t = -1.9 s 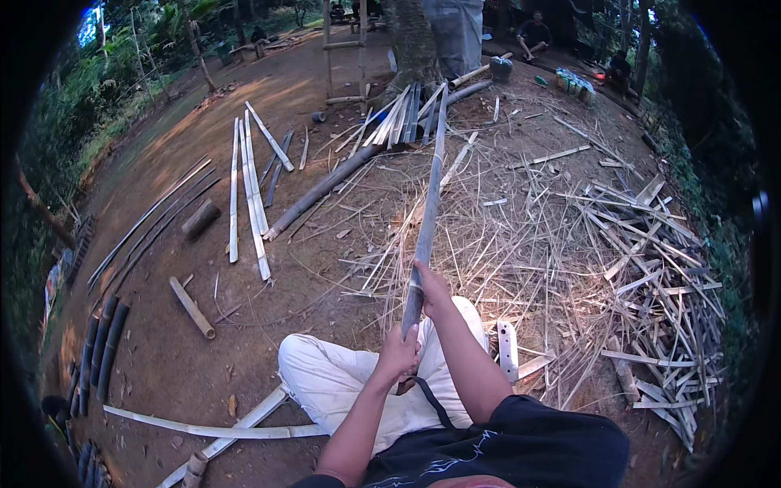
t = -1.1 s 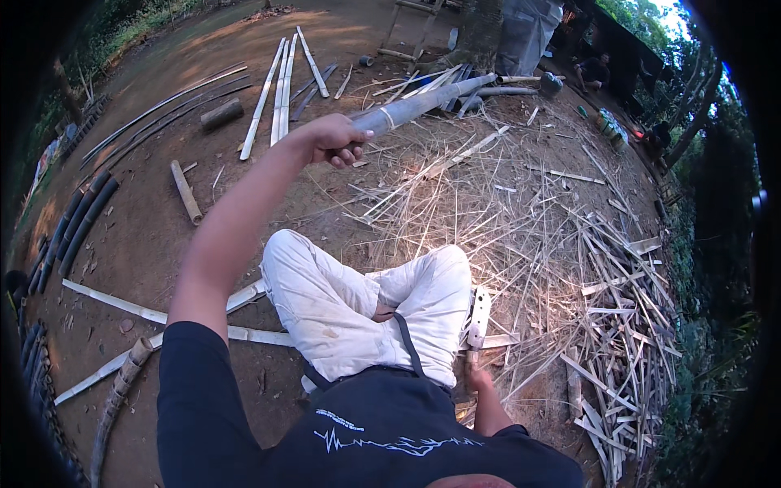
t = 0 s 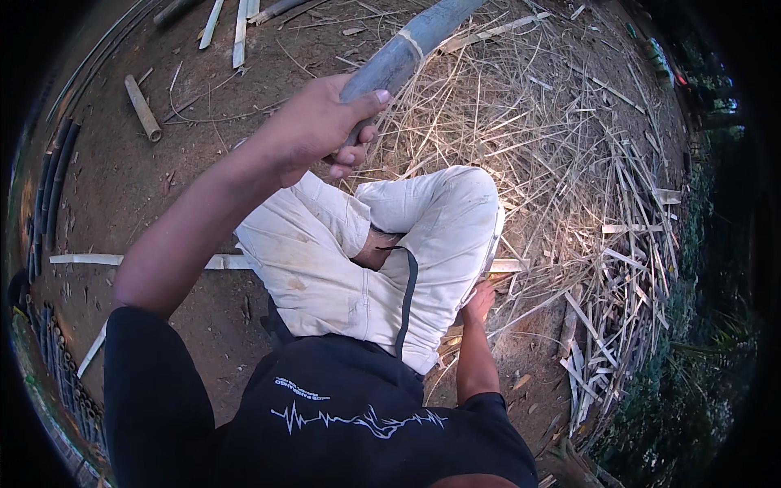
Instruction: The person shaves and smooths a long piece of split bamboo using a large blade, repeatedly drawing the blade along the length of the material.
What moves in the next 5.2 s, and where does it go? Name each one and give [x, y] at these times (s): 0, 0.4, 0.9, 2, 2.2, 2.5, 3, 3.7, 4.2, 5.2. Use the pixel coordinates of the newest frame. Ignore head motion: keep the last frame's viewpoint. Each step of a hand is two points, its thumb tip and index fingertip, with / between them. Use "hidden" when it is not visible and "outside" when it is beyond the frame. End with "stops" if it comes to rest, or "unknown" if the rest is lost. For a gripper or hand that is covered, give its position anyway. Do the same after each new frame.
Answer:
long split bamboo strip: [439, 22] [467, 5] [467, 89] [436, 129] [448, 111] [445, 108] [439, 118] [438, 111] [435, 79] [456, 86]
large blade with holes and wooden handle: [491, 259] [538, 211] [439, 183] [400, 212] [448, 125] [439, 127] [474, 83] [461, 74] [508, 68] [496, 223]
left hand: [394, 94]/[379, 110] [458, 78]/[418, 64] [387, 265]/[380, 243] [374, 269]/[365, 251] [378, 268]/[369, 264] [369, 270]/[359, 267] [364, 272]/[353, 271] [355, 274]/[344, 274] [339, 263]/[328, 267] [325, 314]/[314, 289]
right hand: [470, 286]/[483, 284] [512, 250]/[513, 259] [444, 258]/[462, 243] [480, 218]/[482, 210] [507, 161]/[512, 158] [496, 163]/[500, 161] [520, 117]/[524, 116] [512, 90]/[517, 86] [497, 108]/[500, 115] [477, 140]/[479, 146]

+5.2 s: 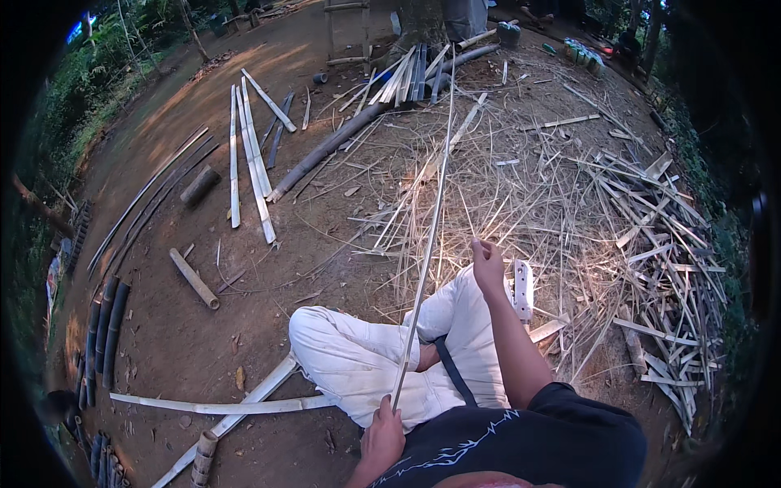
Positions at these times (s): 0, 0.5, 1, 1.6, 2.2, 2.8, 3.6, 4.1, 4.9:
long split bamboo strip: [437, 210] [416, 217] [421, 192] [427, 206] [432, 204] [431, 217] [415, 255] [419, 249] [409, 260]
large blade with holes and wooden handle: [522, 296] [522, 296] [522, 296] [524, 296] [525, 297] [402, 339] [438, 214] [435, 207] [418, 240]
left hand: [400, 414]/[386, 398] [361, 446]/[347, 424] [392, 387]/[362, 358] [415, 327]/[416, 323] [420, 319]/[420, 330] [419, 362]/[410, 367] [390, 454]/[380, 452] [384, 462]/[373, 462] [377, 464]/[365, 460]
right hand: [473, 241]/[480, 244] [397, 253]/[399, 253] [416, 195]/[408, 193] [499, 243]/[496, 246] [521, 333]/[534, 329] [464, 350]/[467, 334] [480, 238]/[487, 230] [475, 230]/[480, 222] [468, 243]/[470, 234]

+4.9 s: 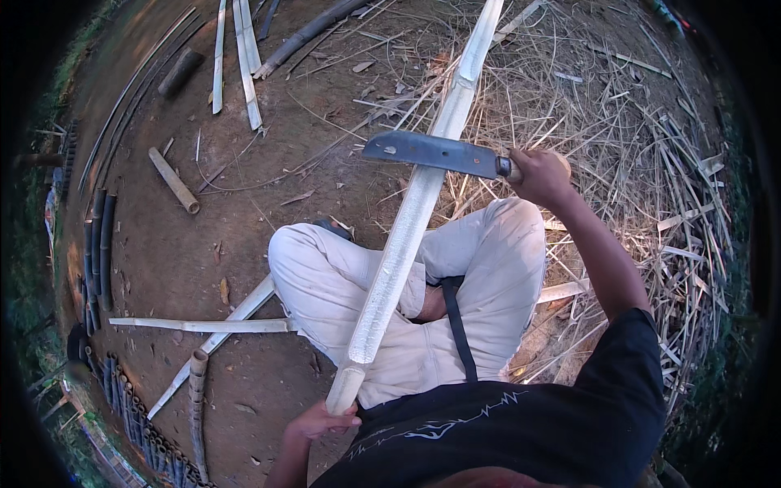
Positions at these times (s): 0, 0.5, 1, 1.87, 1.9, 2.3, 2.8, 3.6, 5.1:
long split bamboo strip: [430, 173] [445, 158] [437, 170] [445, 149] [449, 149] [442, 152] [436, 168] [433, 187] [446, 173]
large blade with holes and wooden handle: [448, 155] [483, 103] [461, 144] [487, 83] [502, 69] [469, 99] [507, 53] [555, 39] [551, 321]
left hand: [360, 422]/[348, 416] [363, 424]/[350, 414] [361, 423]/[347, 412] [355, 431]/[345, 424] [355, 433]/[345, 426] [345, 442]/[340, 437] [331, 464]/[334, 455] [321, 461]/[316, 462] [369, 402]/[355, 394]
right hand: [512, 172]/[517, 161] [523, 146]/[529, 139] [521, 152]/[526, 142] [538, 107]/[538, 100] [547, 96]/[548, 91] [526, 114]/[527, 106] [535, 83]/[538, 84] [535, 61]/[541, 68] [402, 245]/[384, 250]

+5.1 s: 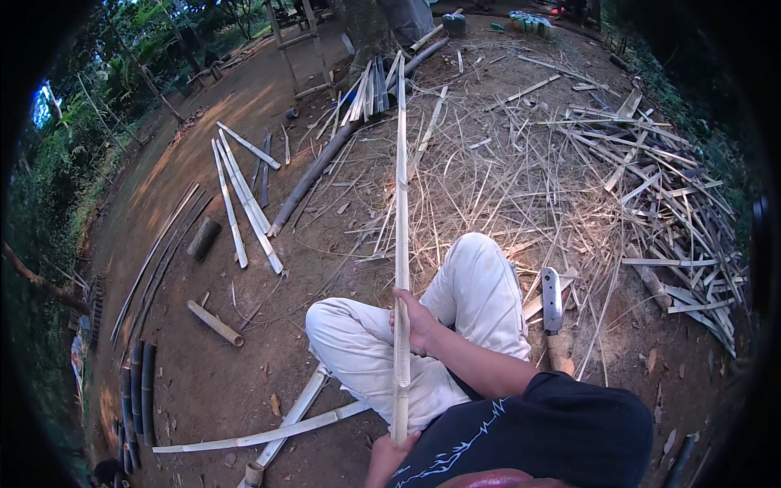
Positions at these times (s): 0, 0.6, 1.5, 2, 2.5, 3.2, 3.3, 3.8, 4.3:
long split bamboo strip: [402, 232] [408, 198] [417, 172] [405, 208] [396, 214] [404, 209] [404, 205] [406, 208] [401, 200]
large blade with holes and wooden handle: [552, 309] [552, 309] [556, 308] [562, 301] [459, 260] [407, 274] [405, 297] [403, 274] [401, 249]
left hand: [420, 435]/[407, 439] [416, 425]/[410, 427] [425, 280]/[432, 293] [410, 292]/[431, 289] [412, 309]/[419, 300] [428, 302]/[434, 301] [429, 301]/[437, 301] [427, 302]/[434, 301] [423, 290]/[431, 295]
right hand: [395, 288]/[388, 303] [393, 290]/[398, 293] [549, 346]/[568, 329] [566, 331]/[579, 335] [515, 292]/[519, 275] [472, 272]/[476, 259] [470, 285]/[475, 273] [468, 277]/[473, 267] [469, 262]/[474, 252]

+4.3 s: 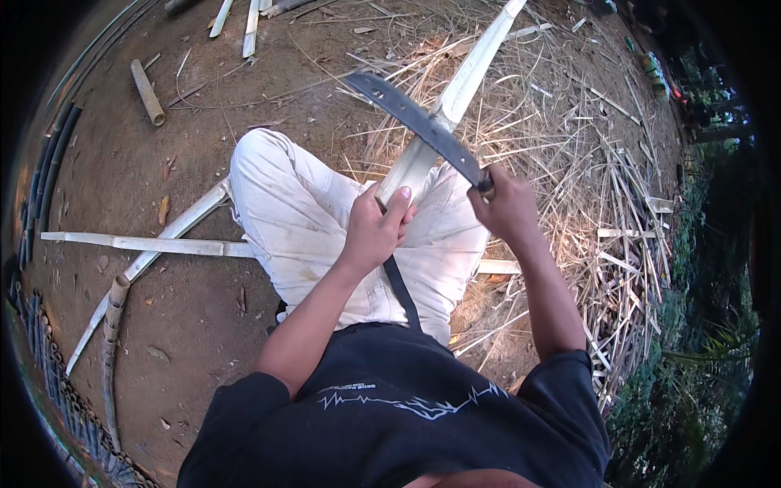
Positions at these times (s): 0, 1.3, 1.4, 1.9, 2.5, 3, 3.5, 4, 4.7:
long split bamboo strip: [469, 76] [464, 59] [456, 69] [426, 69] [431, 41] [434, 43] [414, 55] [464, 13] [491, 54]
large blade with holes and wooden handle: [427, 128] [391, 176] [459, 79] [451, 66] [381, 114] [484, 24] [443, 63] [437, 108] [285, 163]
left hand: [410, 189]/[413, 199] [376, 207]/[379, 206] [363, 218]/[369, 215] [328, 240]/[334, 238] [295, 254]/[301, 264] [303, 255]/[309, 265] [281, 249]/[284, 262] [349, 169]/[337, 173] [269, 161]/[293, 178]
right hand: [471, 192]/[484, 188] [454, 174]/[467, 171] [489, 131]/[500, 135] [482, 126]/[493, 125] [426, 136]/[430, 126] [505, 67]/[510, 69] [453, 126]/[462, 127] [395, 205]/[415, 182] [336, 277]/[358, 241]

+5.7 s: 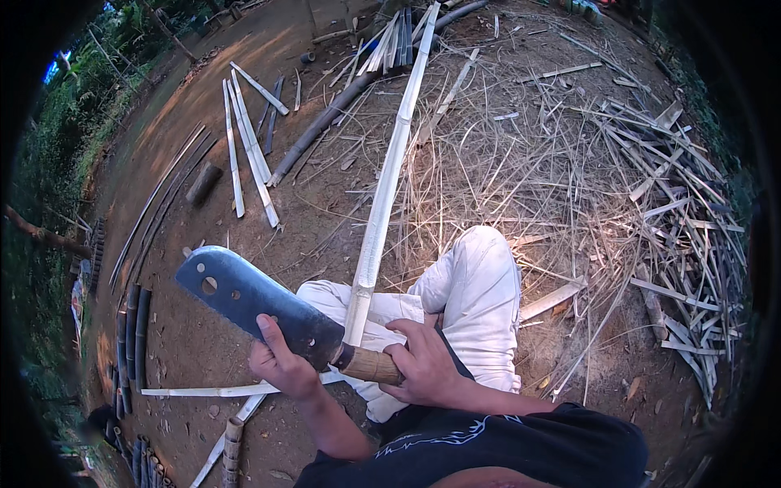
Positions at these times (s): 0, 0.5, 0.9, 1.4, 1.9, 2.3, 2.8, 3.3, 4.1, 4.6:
long split bamboo strip: [390, 173] [390, 173] [390, 173] [372, 220] [359, 226] [360, 233] [365, 230] [368, 213] [386, 185] [424, 177]
large blade with holes and wooden handle: [281, 315] [339, 273] [426, 255] [414, 261] [360, 320] [362, 332] [376, 311] [384, 279] [399, 248] [412, 290]
left hand: [256, 318]/[291, 323] [345, 281]/[361, 302] [342, 309]/[328, 317] [355, 343]/[342, 356] [341, 342]/[339, 343] [344, 341]/[360, 345] [348, 340]/[369, 349] [355, 329]/[373, 338] [382, 309]/[394, 314] [432, 307]/[438, 313]
right hand: [385, 383]/[392, 354] [386, 349]/[399, 293] [433, 306]/[439, 271] [430, 308]/[429, 276] [418, 348]/[392, 316] [427, 340]/[396, 319] [432, 337]/[410, 309] [435, 322]/[416, 289] [444, 286]/[428, 250] [458, 313]/[435, 284]

